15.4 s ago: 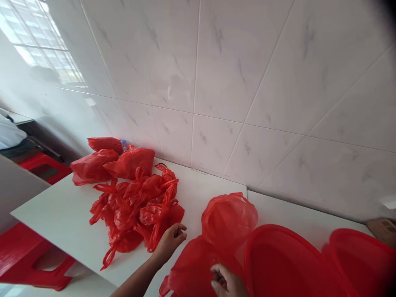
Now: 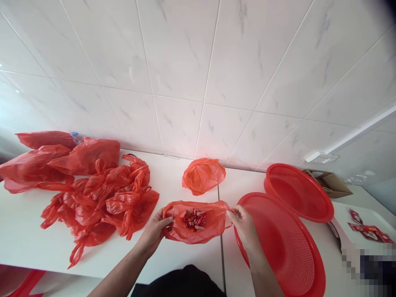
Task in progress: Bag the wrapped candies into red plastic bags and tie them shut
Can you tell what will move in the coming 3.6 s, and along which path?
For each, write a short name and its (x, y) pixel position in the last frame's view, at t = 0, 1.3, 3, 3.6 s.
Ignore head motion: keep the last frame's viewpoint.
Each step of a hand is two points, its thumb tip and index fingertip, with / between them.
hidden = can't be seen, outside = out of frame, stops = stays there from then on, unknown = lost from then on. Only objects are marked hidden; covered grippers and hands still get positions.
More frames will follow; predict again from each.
red plastic bag: (196, 222) (201, 241) (199, 235) (193, 216)
left hand: (175, 217)/(175, 212) (191, 225)/(200, 218) (194, 225)/(197, 225) (159, 220)/(161, 222)
right hand: (228, 210)/(232, 216) (199, 226)/(195, 219) unknown

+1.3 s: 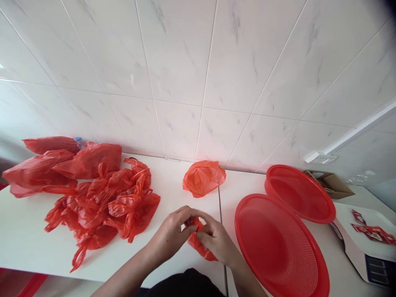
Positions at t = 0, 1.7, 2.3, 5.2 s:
red plastic bag: (201, 241) (199, 235) (194, 217) (126, 208)
left hand: (191, 225)/(200, 218) (195, 226)/(197, 225) (161, 222)/(162, 224) (135, 223)/(141, 219)

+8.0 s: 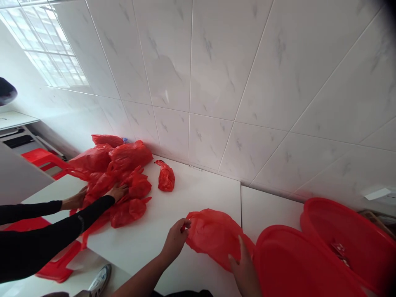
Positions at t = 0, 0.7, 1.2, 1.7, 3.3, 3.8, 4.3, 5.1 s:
red plastic bag: (217, 237) (225, 238) (219, 241) (217, 243) (213, 236) (217, 237) (219, 241) (231, 283)
red plastic colander basket: (351, 246) (351, 246) (351, 246) (351, 246) (351, 246) (364, 250) (375, 253) (238, 221)
left hand: (185, 233)/(190, 227) (195, 245)/(205, 224) (187, 232)/(199, 216) (183, 236)/(196, 222) (185, 227)/(191, 212) (185, 229)/(190, 214) (184, 230)/(190, 215) (194, 226)/(200, 223)

